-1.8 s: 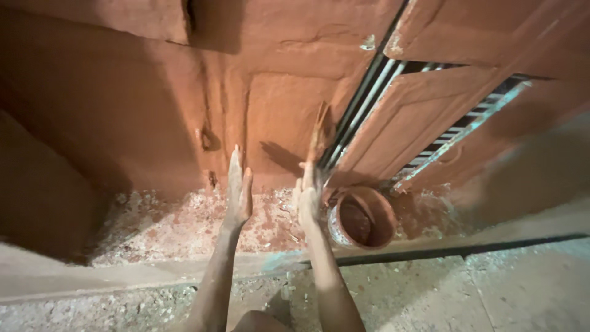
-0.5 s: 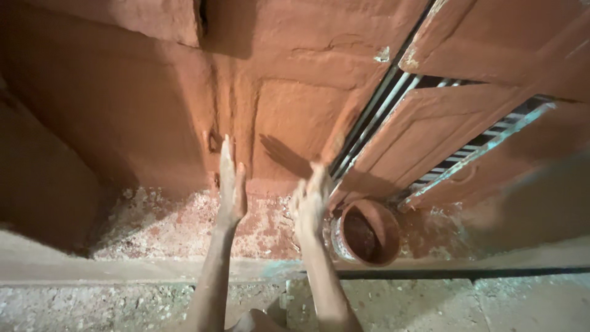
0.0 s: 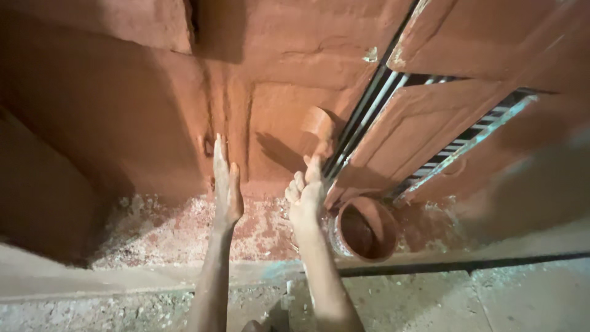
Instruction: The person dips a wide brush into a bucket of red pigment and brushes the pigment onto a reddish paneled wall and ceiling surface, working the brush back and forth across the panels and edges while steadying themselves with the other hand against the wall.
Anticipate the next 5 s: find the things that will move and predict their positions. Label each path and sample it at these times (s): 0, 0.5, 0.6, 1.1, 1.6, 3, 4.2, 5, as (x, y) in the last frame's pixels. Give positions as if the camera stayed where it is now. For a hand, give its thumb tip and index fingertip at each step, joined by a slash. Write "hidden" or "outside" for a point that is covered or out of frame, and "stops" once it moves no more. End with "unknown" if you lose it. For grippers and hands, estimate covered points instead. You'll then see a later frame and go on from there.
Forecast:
wide paintbrush coated in red pigment: (322, 137) (299, 130) (342, 136) (379, 239) (352, 225) (374, 237) (250, 142) (309, 171)
left hand: (233, 166)/(220, 138) (231, 173)/(220, 146) (243, 183)/(235, 155) (328, 262)/(317, 227) (349, 275)/(332, 235) (268, 243)/(257, 217) (206, 161)/(186, 134) (273, 175)/(259, 149)
right hand: (318, 156)/(303, 152) (302, 155)/(291, 151) (343, 165)/(327, 161) (382, 258)/(386, 256) (362, 229)/(367, 229) (368, 275)/(376, 267) (245, 184)/(259, 162) (307, 203)/(313, 188)

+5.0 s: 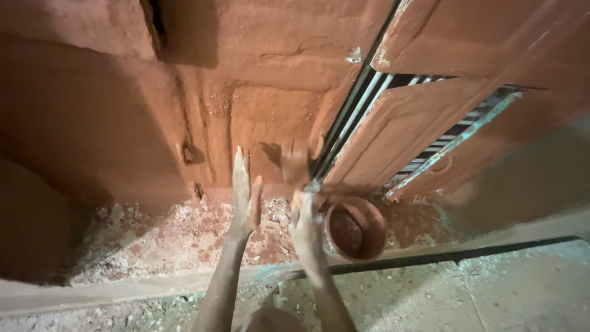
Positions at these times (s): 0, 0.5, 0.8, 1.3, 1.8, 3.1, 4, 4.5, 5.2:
wide paintbrush coated in red pigment: (296, 172) (301, 132) (278, 163) (259, 116) (240, 193) (228, 175) (299, 132) (229, 143) (285, 205)
left hand: (258, 180)/(243, 153) (248, 185)/(232, 157) (245, 183)/(228, 155) (222, 180)/(208, 152) (209, 183)/(195, 153) (183, 182)/(172, 148) (218, 171)/(200, 137) (210, 171)/(191, 141) (255, 184)/(240, 156)
right hand: (296, 206)/(301, 190) (298, 165)/(301, 149) (278, 202)/(284, 187) (258, 160)/(263, 146) (243, 217)/(251, 197) (229, 204)/(227, 193) (305, 166)/(306, 154) (249, 182)/(253, 163) (289, 228)/(296, 204)

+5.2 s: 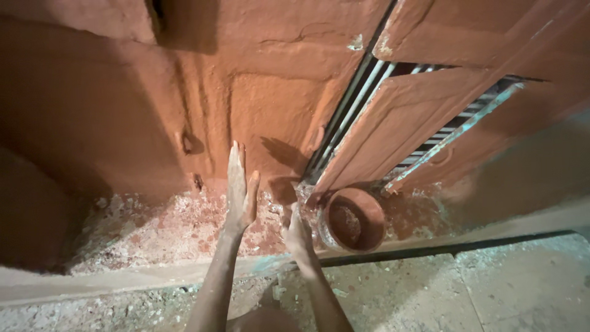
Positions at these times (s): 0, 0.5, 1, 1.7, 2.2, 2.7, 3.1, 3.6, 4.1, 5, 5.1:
wide paintbrush coated in red pigment: (285, 196) (288, 154) (278, 111) (265, 104) (257, 194) (228, 172) (231, 140) (224, 171) (216, 207) (296, 215) (294, 213)
left hand: (255, 174)/(240, 146) (253, 177)/(236, 148) (241, 173)/(221, 147) (221, 178)/(201, 148) (206, 195)/(188, 170) (197, 182)/(174, 158) (189, 187)/(170, 162) (177, 196)/(162, 175) (195, 231)/(179, 211) (218, 228)/(197, 205) (226, 227)/(205, 204)
right hand: (288, 219)/(296, 196) (285, 197)/(293, 179) (274, 156)/(281, 144) (258, 154)/(269, 145) (256, 228)/(263, 218) (226, 188)/(224, 199) (234, 171)/(222, 170) (225, 188)/(221, 195) (216, 232)/(227, 217) (287, 214)/(301, 204) (289, 210)/(301, 201)

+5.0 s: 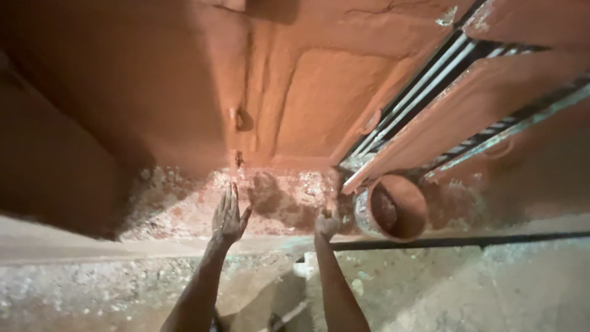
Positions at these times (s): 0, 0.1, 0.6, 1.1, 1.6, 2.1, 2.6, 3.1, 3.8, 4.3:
wide paintbrush coated in red pigment: (329, 197) (327, 195) (339, 179) (339, 167) (335, 205) (372, 213) (368, 197) (392, 195) (329, 134) (366, 81)
left hand: (252, 205)/(233, 181) (261, 205)/(241, 181) (272, 199)/(247, 178) (267, 194)/(244, 168) (269, 237)/(258, 205) (360, 247)/(357, 210) (352, 249)/(355, 212) (372, 240)/(360, 208) (234, 169)/(220, 144) (248, 134)/(247, 114)
right hand: (320, 196)/(334, 187) (322, 192)/(335, 184) (325, 193)/(344, 180) (323, 185)/(339, 175) (332, 231)/(339, 217) (378, 223)/(384, 225) (378, 202)/(370, 194) (409, 221)/(401, 216) (328, 186)/(333, 161) (365, 122)/(374, 99)

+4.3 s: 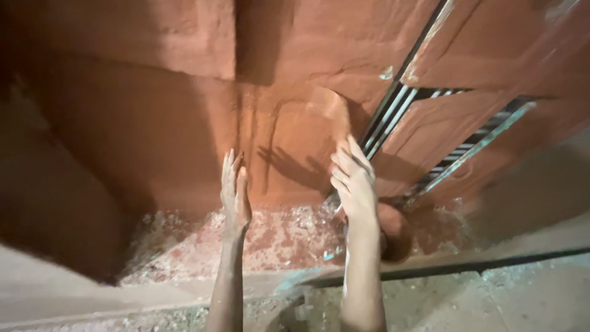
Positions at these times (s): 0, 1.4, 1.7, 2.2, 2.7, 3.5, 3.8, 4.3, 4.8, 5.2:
wide paintbrush coated in red pigment: (339, 122) (252, 140) (258, 134) (275, 147) (352, 140) (353, 137) (330, 151) (308, 144) (259, 134) (363, 139)
left hand: (242, 173)/(241, 156) (211, 169)/(186, 139) (218, 168)/(191, 138) (224, 173)/(199, 143) (228, 170)/(207, 142) (246, 171)/(225, 144) (231, 175)/(209, 149) (229, 174)/(210, 150) (215, 175)/(191, 146) (232, 179)/(209, 154)
right hand: (342, 155)/(349, 136) (257, 172)/(268, 150) (279, 179)/(282, 155) (274, 175)/(283, 155) (351, 168)/(355, 152) (355, 166)/(355, 157) (319, 175)/(329, 156) (311, 185)/(310, 171) (263, 168)/(272, 145) (359, 171)/(360, 159)

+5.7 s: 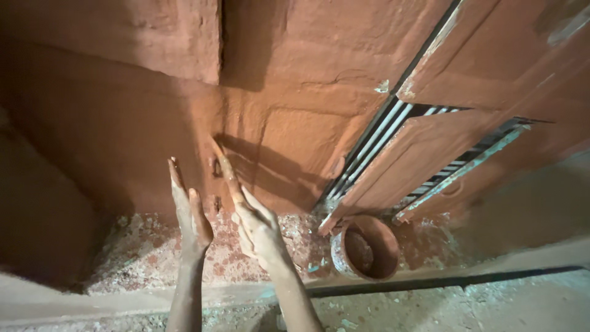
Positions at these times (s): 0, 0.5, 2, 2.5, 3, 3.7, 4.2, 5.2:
wide paintbrush coated in red pigment: (230, 175) (349, 179) (337, 184) (243, 211) (241, 188) (235, 183) (265, 153) (286, 145)
left hand: (193, 192)/(170, 162) (213, 191)/(197, 162) (214, 192)/(199, 165) (219, 195)/(205, 167) (210, 195)/(194, 168) (191, 193)/(175, 166) (211, 195)/(197, 171) (240, 182)/(221, 159)
right hand: (242, 203)/(240, 183) (339, 207)/(348, 193) (329, 209)/(335, 197) (242, 232)/(249, 212) (246, 224)/(249, 201) (230, 224)/(243, 204) (260, 191)/(280, 168) (281, 194)/(288, 168)

